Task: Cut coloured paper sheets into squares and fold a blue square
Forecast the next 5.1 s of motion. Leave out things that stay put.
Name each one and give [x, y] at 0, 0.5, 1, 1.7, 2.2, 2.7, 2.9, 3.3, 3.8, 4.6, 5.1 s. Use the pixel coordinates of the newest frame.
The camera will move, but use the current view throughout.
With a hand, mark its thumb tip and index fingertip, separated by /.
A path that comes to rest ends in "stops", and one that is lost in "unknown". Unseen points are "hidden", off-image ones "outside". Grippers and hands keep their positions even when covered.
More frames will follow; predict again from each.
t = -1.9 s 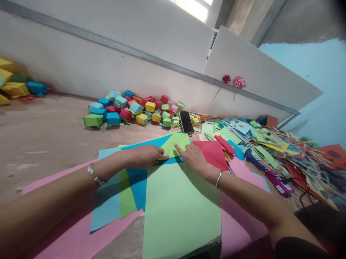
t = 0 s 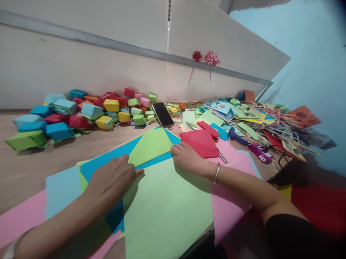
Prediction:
lime green folded paper with a pointed end: [150, 146] [146, 143] [145, 136] [144, 138] [143, 143] [148, 147] [149, 148] [146, 149] stops
slim metal craft knife: [222, 155] [221, 155] [229, 145] [184, 144] [180, 148] [175, 154] [172, 157] [171, 159] stops
left hand: [138, 170]/[128, 178] [140, 157]/[130, 143] [132, 150]/[127, 152] [126, 153]/[125, 151] [127, 155]/[128, 138] [138, 156]/[145, 156] [146, 160]/[156, 153] [146, 160]/[156, 152] [146, 160]/[156, 153] [148, 161]/[161, 159] [151, 174]/[161, 160]
right hand: [176, 157]/[174, 159] [224, 161]/[224, 158] [242, 153]/[240, 152] [196, 142]/[194, 145] [189, 146]/[185, 149] [183, 152]/[174, 152] [182, 154]/[171, 155] [183, 159]/[173, 159] [181, 162]/[170, 160] [182, 156]/[173, 157] [178, 159]/[170, 162]

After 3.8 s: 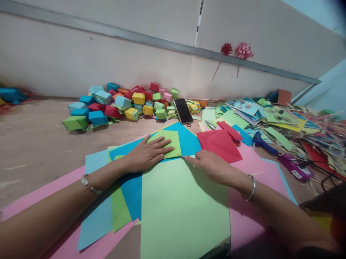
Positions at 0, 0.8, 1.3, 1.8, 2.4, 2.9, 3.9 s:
left hand: [164, 155]/[173, 149] [165, 156]/[178, 156] [168, 170]/[178, 157] [167, 172]/[178, 157] [164, 162]/[173, 154] [165, 165]/[174, 155] [166, 165]/[175, 154]
right hand: [198, 163]/[186, 158] [199, 157]/[189, 156] [195, 159]/[186, 160] [193, 160]/[187, 163] [195, 155]/[187, 158] [197, 160]/[188, 163] [190, 159]/[184, 158]

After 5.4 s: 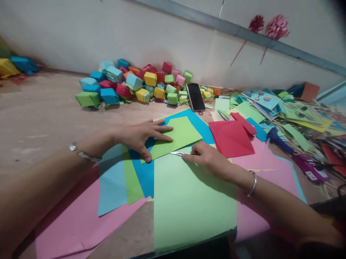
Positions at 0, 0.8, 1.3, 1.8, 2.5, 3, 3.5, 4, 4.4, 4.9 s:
lime green folded paper with a pointed end: [176, 137] [176, 136] [177, 138] [183, 132] [196, 137] [206, 129] [194, 144] [191, 150] [190, 156] [195, 161]
slim metal craft knife: [180, 154] [160, 163] [220, 134] [220, 130] [251, 148] stops
left hand: [153, 162]/[173, 141] [152, 162]/[172, 141] [154, 158]/[174, 140] [170, 146]/[174, 142] [197, 143]/[192, 143] [190, 155]/[184, 142] [195, 147]/[187, 143] [195, 151]/[184, 145] [192, 147]/[184, 140] [185, 148]/[184, 142]
right hand: [185, 156]/[192, 159] [161, 163]/[174, 165] [225, 140]/[212, 131] [219, 140]/[210, 131] [213, 140]/[210, 136] [217, 135]/[222, 135] [209, 146]/[210, 141] [208, 150]/[209, 148] [216, 143]/[212, 142] [227, 135]/[216, 144]

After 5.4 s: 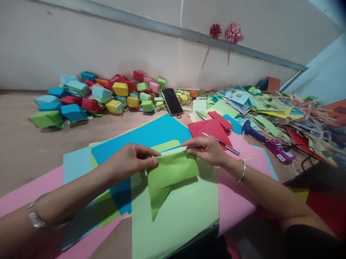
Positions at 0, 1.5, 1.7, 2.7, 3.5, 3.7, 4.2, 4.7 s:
lime green folded paper with a pointed end: [169, 173] [144, 174] [140, 173] [150, 188] [158, 191] [160, 189] [164, 170] [165, 164]
slim metal craft knife: [226, 147] [214, 139] [216, 139] [184, 158] [186, 174] [185, 170] [188, 167] [189, 170]
left hand: [163, 163]/[160, 159] [141, 150]/[142, 148] [138, 151]/[139, 144] [150, 165]/[161, 151] [164, 180]/[157, 184] [166, 177]/[160, 175] [166, 168]/[163, 158] [170, 175]/[172, 171]
right hand: [187, 151]/[182, 148] [215, 147]/[214, 147] [225, 148]/[222, 146] [200, 153]/[197, 157] [194, 162]/[197, 168] [194, 162]/[195, 167] [197, 160]/[190, 166] [193, 165]/[184, 168]

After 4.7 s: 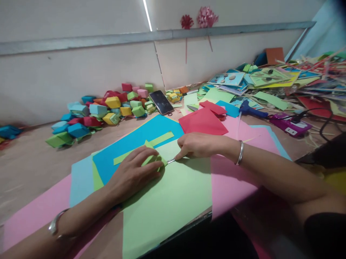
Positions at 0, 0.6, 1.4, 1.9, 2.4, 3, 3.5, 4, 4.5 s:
lime green folded paper with a pointed end: [152, 160] [148, 156] [152, 156] [145, 170] [136, 177] [130, 181] [125, 182] [121, 183] [121, 183]
slim metal craft knife: [174, 160] [172, 162] [168, 168] [162, 172] [149, 182] [143, 190] [113, 214] hidden hidden
small lime green folded paper rectangle: hidden hidden hidden hidden hidden hidden hidden [144, 172] [161, 136]
left hand: [158, 169]/[162, 165] [157, 169]/[163, 169] [154, 165]/[163, 168] [147, 180]/[159, 168] [135, 200]/[154, 171] [132, 202]/[153, 172] [132, 202]/[153, 172] [129, 142]/[137, 141] [132, 141]/[137, 140]
right hand: [183, 156]/[175, 162] [183, 159]/[179, 164] [178, 166]/[173, 171] [171, 170]/[172, 170] [156, 180]/[163, 177] [157, 187]/[161, 185] [144, 193]/[141, 194] unknown

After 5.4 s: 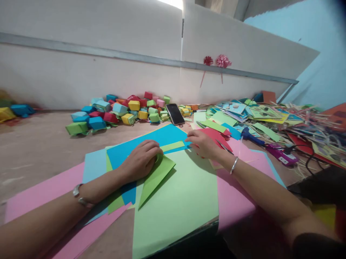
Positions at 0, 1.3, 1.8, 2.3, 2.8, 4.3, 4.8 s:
lime green folded paper with a pointed end: [157, 175] [172, 149] [171, 154] [171, 156] [171, 157] [168, 160] [168, 161]
slim metal craft knife: [225, 149] hidden [209, 133] [204, 143] hidden [192, 149] [192, 150]
left hand: [155, 154]/[162, 156] [150, 161]/[160, 159] [160, 165]/[168, 152] [160, 165]/[167, 153] [162, 167]/[167, 156] [164, 167]/[166, 160] [163, 166]/[169, 157]

